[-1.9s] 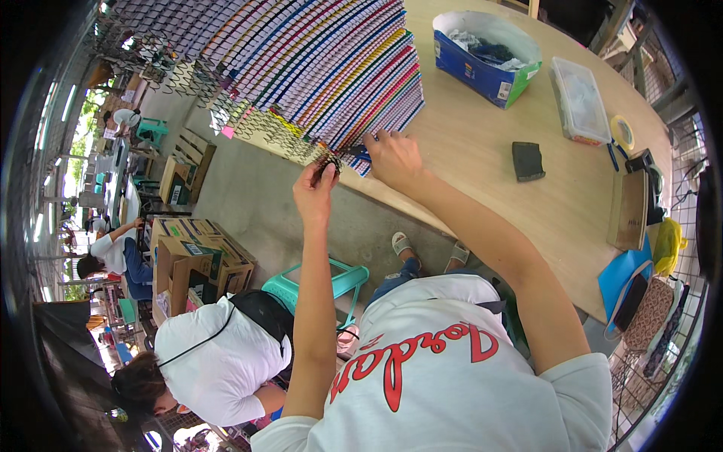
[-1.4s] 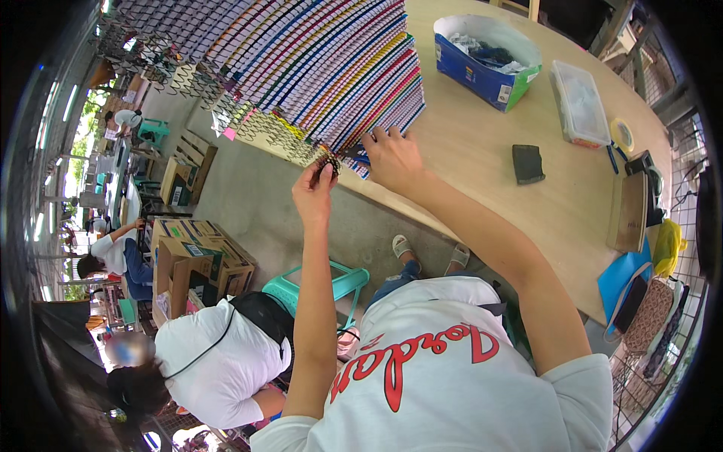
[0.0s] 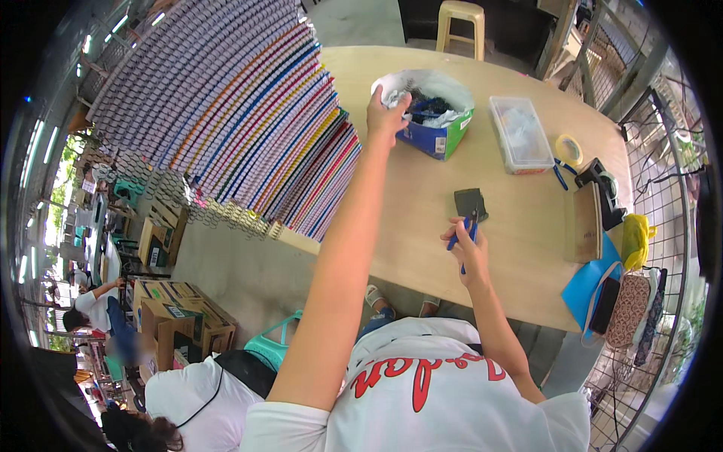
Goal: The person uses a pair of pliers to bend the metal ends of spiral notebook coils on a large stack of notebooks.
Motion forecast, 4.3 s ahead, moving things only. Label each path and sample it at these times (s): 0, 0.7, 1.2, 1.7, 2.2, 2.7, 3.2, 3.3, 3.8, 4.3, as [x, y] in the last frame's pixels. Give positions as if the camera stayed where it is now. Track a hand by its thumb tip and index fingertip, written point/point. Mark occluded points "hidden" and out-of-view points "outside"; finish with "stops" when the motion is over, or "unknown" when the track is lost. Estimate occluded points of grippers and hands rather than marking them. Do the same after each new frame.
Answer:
blue-handled pliers: [467, 232] [314, 213] [312, 215] [311, 212] [309, 213] [308, 212] [308, 211] [308, 212] [308, 212] [298, 211]
left hand: [411, 97]/[398, 90] [286, 226]/[281, 220] [286, 225]/[284, 223] [286, 225]/[283, 222] [286, 224]/[284, 222] [285, 224]/[283, 222] [285, 224]/[283, 222] [286, 224]/[283, 222] [284, 225]/[281, 222] [279, 228]/[274, 221]
right hand: [454, 229]/[451, 224] [329, 220]/[329, 202] [328, 214]/[326, 201] [328, 212]/[325, 199] [326, 209]/[325, 199] [326, 211]/[324, 200] [323, 214]/[323, 197] [321, 218]/[323, 198] [326, 215]/[326, 208] [315, 212]/[315, 201]

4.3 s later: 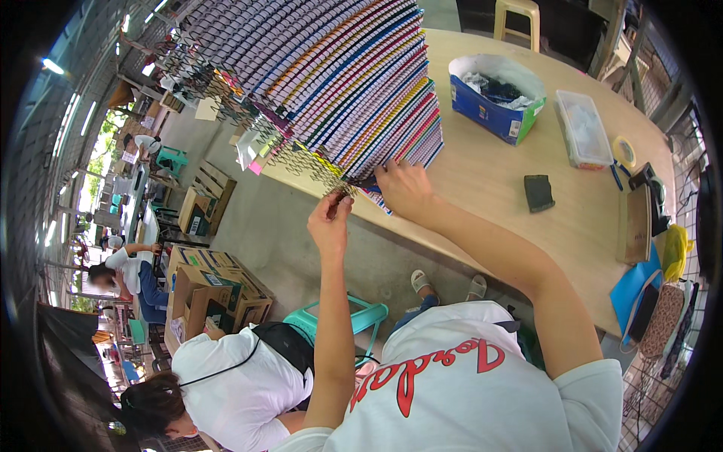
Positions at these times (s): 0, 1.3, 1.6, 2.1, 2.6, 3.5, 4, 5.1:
blue-handled pliers: [368, 182] [376, 178] [370, 176] [370, 178] [365, 176] [359, 181] [358, 177] [532, 189]
bunch of black coil clippings: [337, 200] [335, 192] [336, 192] [334, 191] [332, 195] [331, 196] [330, 191] [450, 148]
left hand: [346, 199]/[341, 191] [347, 187]/[344, 184] [347, 188]/[343, 182] [346, 186]/[344, 184] [342, 192]/[337, 185] [336, 191]/[331, 183] [335, 187]/[332, 181] [457, 144]/[454, 138]
right hand: [387, 183]/[387, 172] [396, 182]/[395, 175] [389, 183]/[389, 165] [390, 177]/[390, 167] [389, 179]/[387, 165] [378, 183]/[379, 169] [379, 179]/[379, 173] [519, 183]/[511, 186]

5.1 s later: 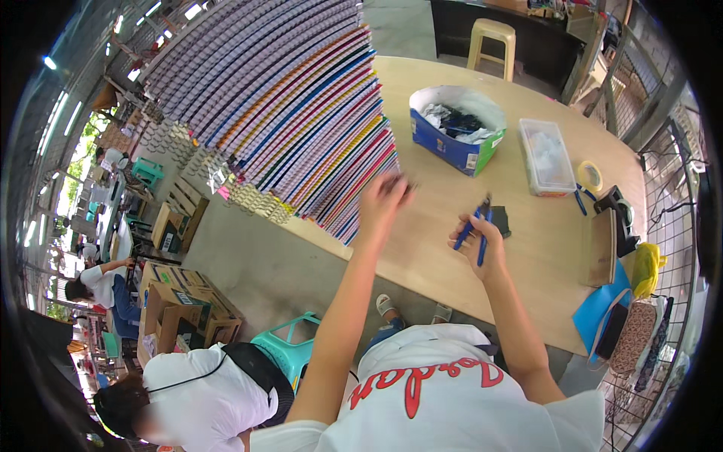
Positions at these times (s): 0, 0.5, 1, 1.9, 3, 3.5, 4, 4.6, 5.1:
blue-handled pliers: [478, 224] [432, 227] [321, 214] [313, 207] [316, 200] [309, 203] [308, 203] [306, 204] [302, 203]
left hand: [402, 183]/[400, 176] [382, 223]/[369, 211] [287, 225]/[274, 216] [284, 216]/[281, 214] [278, 219]/[273, 213] stops
right hand: [464, 218]/[458, 221] [418, 244]/[426, 219] [336, 227]/[336, 201] [333, 208]/[334, 201] [329, 207]/[334, 189] [327, 205]/[327, 188] [324, 206]/[326, 189] [324, 203]/[322, 186] [317, 212]/[321, 190]

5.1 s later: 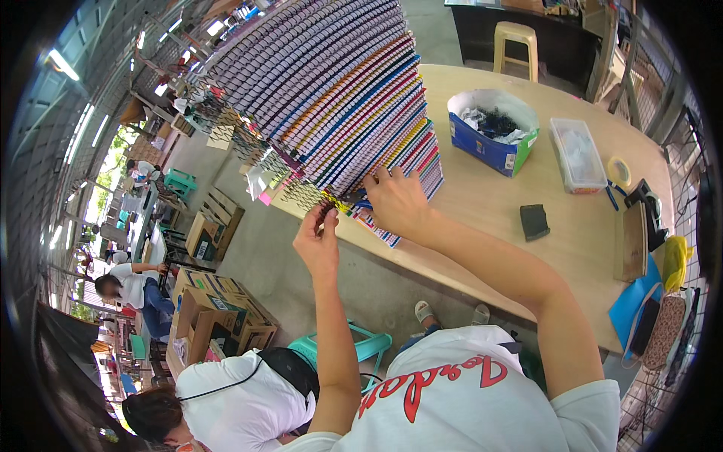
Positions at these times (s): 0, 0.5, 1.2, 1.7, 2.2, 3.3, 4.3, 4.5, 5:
blue-handled pliers: [358, 199] [361, 196] [364, 191] [357, 188] [359, 186] [347, 190] [342, 185] [345, 185] [338, 177]
bunch of black coil clippings: [323, 214] [324, 214] [322, 211] [318, 207] [315, 205] [310, 205] [303, 201] [302, 199] [298, 195]
left hand: [331, 210]/[326, 204] [332, 209]/[326, 202] [327, 205]/[325, 200] [326, 200]/[324, 196] [324, 198]/[321, 195] [316, 201]/[314, 195] [310, 197]/[307, 192] [307, 196]/[305, 191] [302, 195]/[293, 183]
right hand: [373, 208]/[377, 187] [382, 199]/[382, 187] [384, 197]/[381, 183] [380, 194]/[377, 180] [380, 194]/[378, 174] [370, 196]/[369, 178] [365, 186]/[365, 177] [367, 185]/[367, 176] [363, 181]/[362, 167]

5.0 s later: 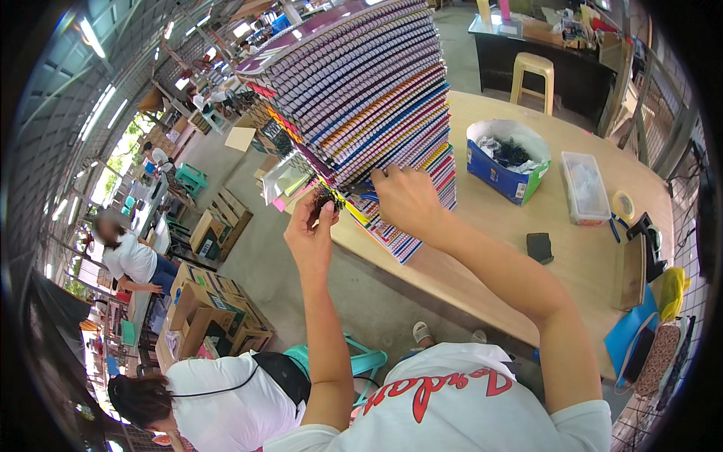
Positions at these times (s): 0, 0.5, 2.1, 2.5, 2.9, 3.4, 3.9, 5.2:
blue-handled pliers: [363, 190] [361, 190] [355, 188] [348, 189] [351, 189] [361, 188] [547, 304] [585, 290]
blue-handled pliers: [617, 225] [617, 225] [617, 225] [617, 225] [617, 225] [617, 225] [617, 225] [623, 209]
bunch of black coil clippings: [323, 202] [319, 203] [322, 204] [323, 206] [324, 204] [324, 202] [489, 173] hidden
left hand: [328, 202]/[319, 190] [324, 199]/[318, 191] [326, 201]/[321, 193] [325, 203]/[318, 194] [327, 203]/[322, 195] [325, 203]/[321, 194] [488, 173]/[490, 168] [596, 222]/[595, 211]
right hand: [386, 195]/[386, 183] [388, 190]/[385, 178] [377, 194]/[377, 182] [375, 192]/[374, 180] [380, 203]/[379, 178] [391, 195]/[390, 183] [538, 297]/[534, 304] [605, 236]/[608, 232]

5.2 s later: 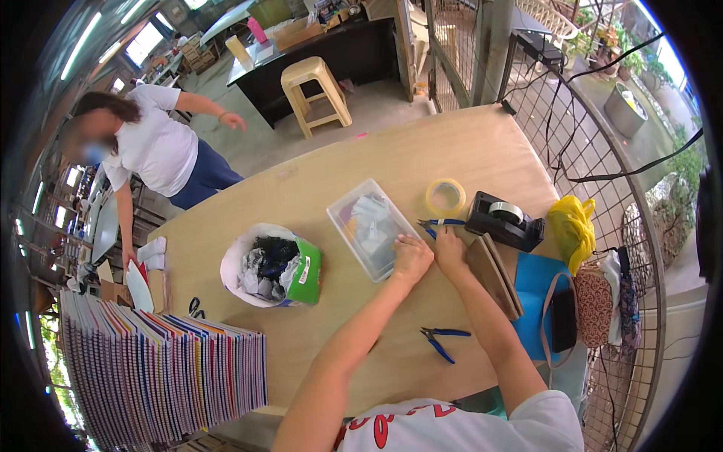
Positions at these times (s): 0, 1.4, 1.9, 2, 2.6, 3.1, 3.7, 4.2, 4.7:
blue-handled pliers: [438, 339] [438, 339] [438, 339] [438, 339] [438, 339] [438, 339] [431, 337] [275, 390] [180, 437]
blue-handled pliers: [436, 225] [385, 233] [385, 233] [385, 233] [410, 170] hidden hidden hidden hidden
clear plastic lidded box: [372, 228] [372, 232] [376, 228] [390, 225] [403, 174] [515, 162] stops
roll of masking tape: [445, 197] [445, 197] [445, 197] [439, 186] [442, 126] [523, 159] [519, 169] stops
left hand: [416, 245]/[407, 234] [369, 262]/[345, 250] [362, 257]/[354, 258] [377, 259]/[371, 260] [388, 208]/[379, 204] [494, 175]/[487, 170] [337, 367]/[335, 344] outside/[193, 448] [171, 443]/[164, 437]
right hand: [441, 239]/[442, 231] [410, 225]/[418, 209] [428, 219]/[426, 210] [440, 206]/[439, 198] [447, 150]/[449, 144] [526, 180]/[528, 171] [429, 348]/[437, 316] [284, 390]/[269, 375] [197, 428]/[175, 421]

